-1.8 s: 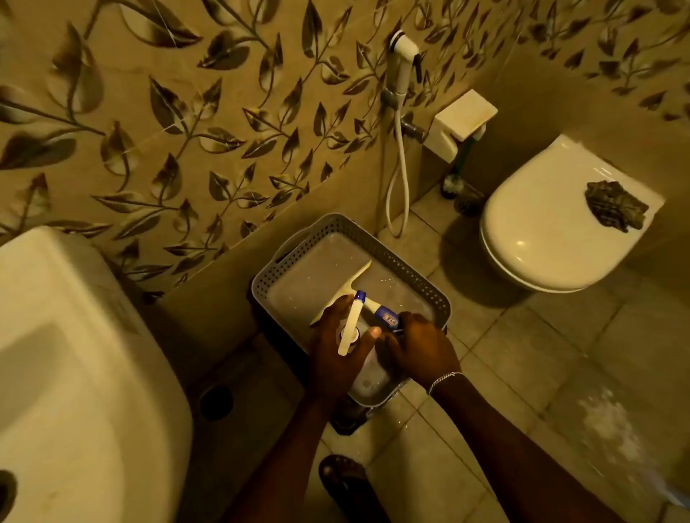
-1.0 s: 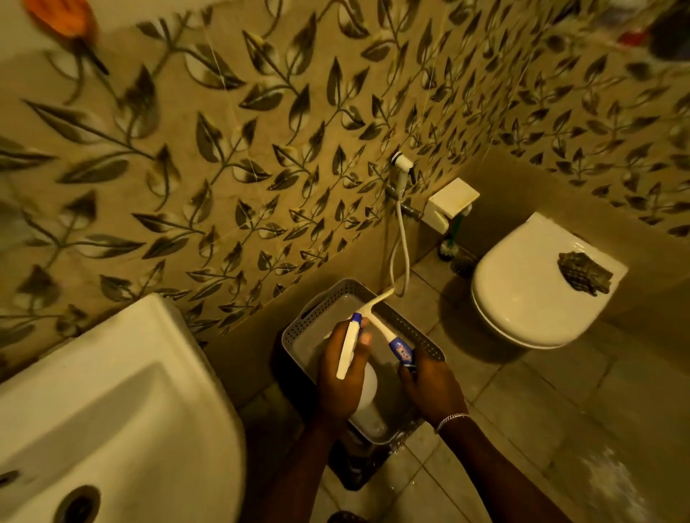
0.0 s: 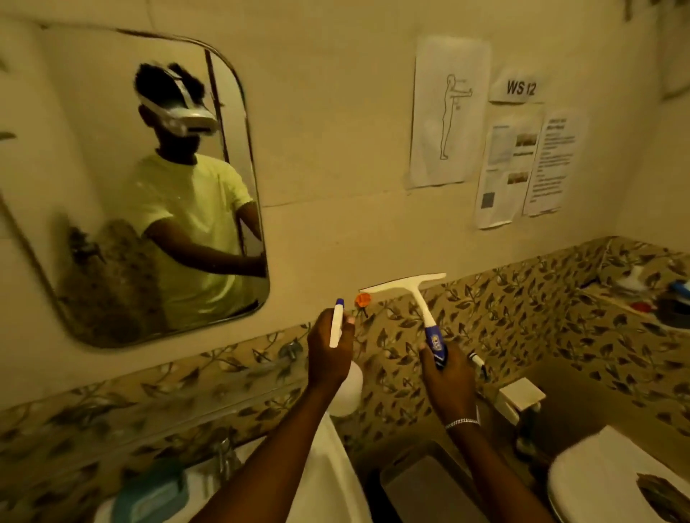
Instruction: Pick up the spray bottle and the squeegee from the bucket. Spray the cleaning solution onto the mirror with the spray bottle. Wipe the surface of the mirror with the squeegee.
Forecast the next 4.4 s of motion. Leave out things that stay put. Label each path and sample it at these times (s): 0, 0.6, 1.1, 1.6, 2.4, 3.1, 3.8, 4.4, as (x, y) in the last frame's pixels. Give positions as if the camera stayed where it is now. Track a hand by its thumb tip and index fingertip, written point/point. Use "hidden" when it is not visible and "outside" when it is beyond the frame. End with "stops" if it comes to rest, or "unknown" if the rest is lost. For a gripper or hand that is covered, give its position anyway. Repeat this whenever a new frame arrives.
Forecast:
white spray bottle with blue nozzle: (345, 380) (152, 321) (84, 289) (107, 371) (112, 471) (59, 453) (55, 460) (52, 474)
white squeegee with blue handle: (424, 310) (275, 190) (219, 161) (217, 184) (164, 187) (25, 60) (107, 279) (146, 373)
left hand: (350, 319)/(351, 318) (128, 226)/(132, 223) (45, 169)/(59, 182) (90, 271)/(96, 294) (108, 377)/(119, 388) (55, 355)/(63, 363) (50, 363)/(60, 371) (52, 374)/(57, 377)
right hand: (423, 348)/(431, 349) (273, 238)/(286, 249) (218, 209)/(232, 220) (214, 231)/(230, 237) (180, 228)/(178, 239) (39, 102)/(62, 117) (108, 324)/(115, 330) (146, 411)/(152, 412)

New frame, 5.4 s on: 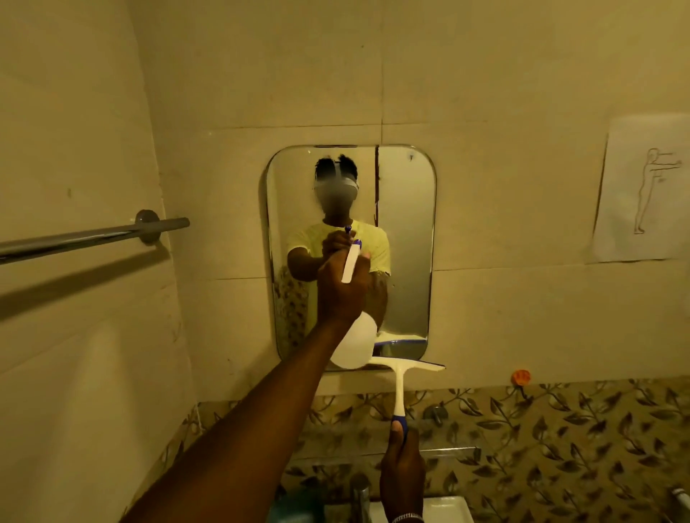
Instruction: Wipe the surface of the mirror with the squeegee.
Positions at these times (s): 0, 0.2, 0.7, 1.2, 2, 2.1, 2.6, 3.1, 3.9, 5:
white spray bottle with blue nozzle: (355, 329) (373, 324) (389, 406) (389, 469) (325, 448) (323, 447) (311, 456) (315, 454) (318, 449) (309, 460)
white squeegee with blue handle: (400, 391) (423, 393) (465, 409) (471, 366) (374, 182) (373, 201) (376, 371) (412, 292) (418, 258) (392, 198)
left hand: (362, 253)/(357, 253) (381, 241)/(376, 243) (396, 323)/(396, 331) (391, 379)/(396, 391) (330, 363)/(331, 375) (328, 364)/(329, 373) (317, 373)/(320, 381) (321, 373)/(323, 382) (322, 373)/(324, 381) (311, 379)/(315, 389)
right hand: (398, 426)/(394, 429) (420, 427)/(415, 430) (460, 441)/(452, 449) (468, 402)/(454, 409) (377, 203)/(374, 216) (376, 226)/(373, 237) (374, 402)/(370, 407) (412, 322)/(403, 331) (419, 289)/(413, 298) (395, 225)/(387, 238)

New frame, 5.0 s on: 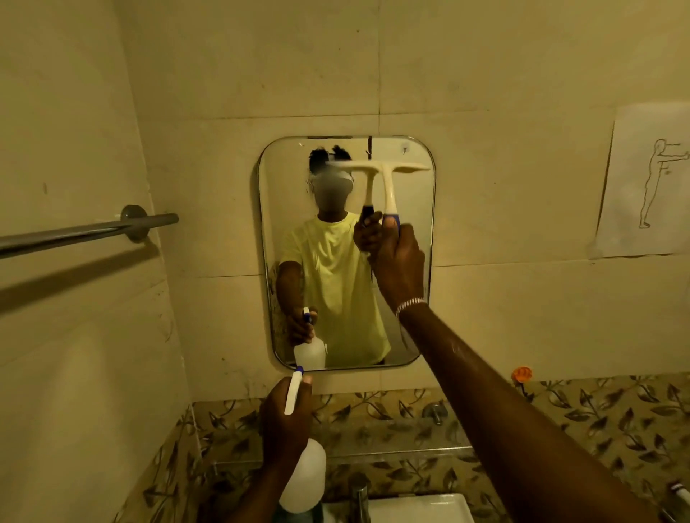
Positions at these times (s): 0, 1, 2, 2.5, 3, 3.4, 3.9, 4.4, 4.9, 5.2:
white spray bottle with blue nozzle: (304, 464) (292, 476) (278, 470) (270, 468) (259, 485) (260, 489) (261, 468) (257, 468) (255, 477) (252, 482)
white squeegee with blue handle: (389, 192) (366, 352) (342, 159) (324, 199) (334, 367) (344, 403) (320, 185) (301, 176) (295, 328) (305, 396)
left hand: (307, 380)/(310, 390) (296, 394)/(297, 400) (280, 388)/(281, 394) (272, 389)/(274, 394) (263, 406)/(262, 405) (265, 410)/(264, 410) (266, 393)/(264, 390) (260, 392)/(260, 393) (257, 399)/(258, 403) (256, 407)/(253, 404)
right hand: (392, 220)/(385, 234) (366, 386)/(361, 391) (344, 195)/(346, 198) (326, 230)/(335, 231) (331, 403)/(332, 406) (341, 437)/(338, 443) (322, 216)/(324, 223) (299, 205)/(310, 208) (292, 363)/(294, 367) (303, 429)/(303, 433)

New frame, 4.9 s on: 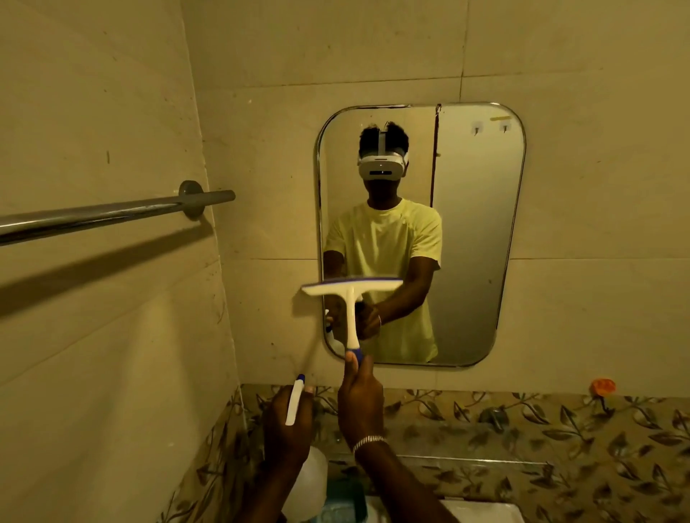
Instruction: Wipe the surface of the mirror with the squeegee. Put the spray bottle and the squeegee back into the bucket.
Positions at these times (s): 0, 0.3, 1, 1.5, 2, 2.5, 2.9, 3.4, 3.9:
white spray bottle with blue nozzle: (307, 471) (304, 476) (333, 438) (358, 378) (421, 390) (608, 498) outside outside outside
white squeegee with blue handle: (351, 318) (356, 389) (408, 345) (432, 276) (504, 300) outside outside outside outside
left hand: (308, 389)/(310, 394) (307, 398)/(304, 394) (339, 357)/(339, 361) (368, 295)/(368, 294) (437, 303)/(434, 307) (628, 412)/(613, 418) outside outside outside
right hand: (350, 356)/(348, 359) (355, 425)/(353, 427) (400, 384)/(403, 389) (428, 317)/(440, 315) (498, 344)/(512, 335) outside outside outside outside

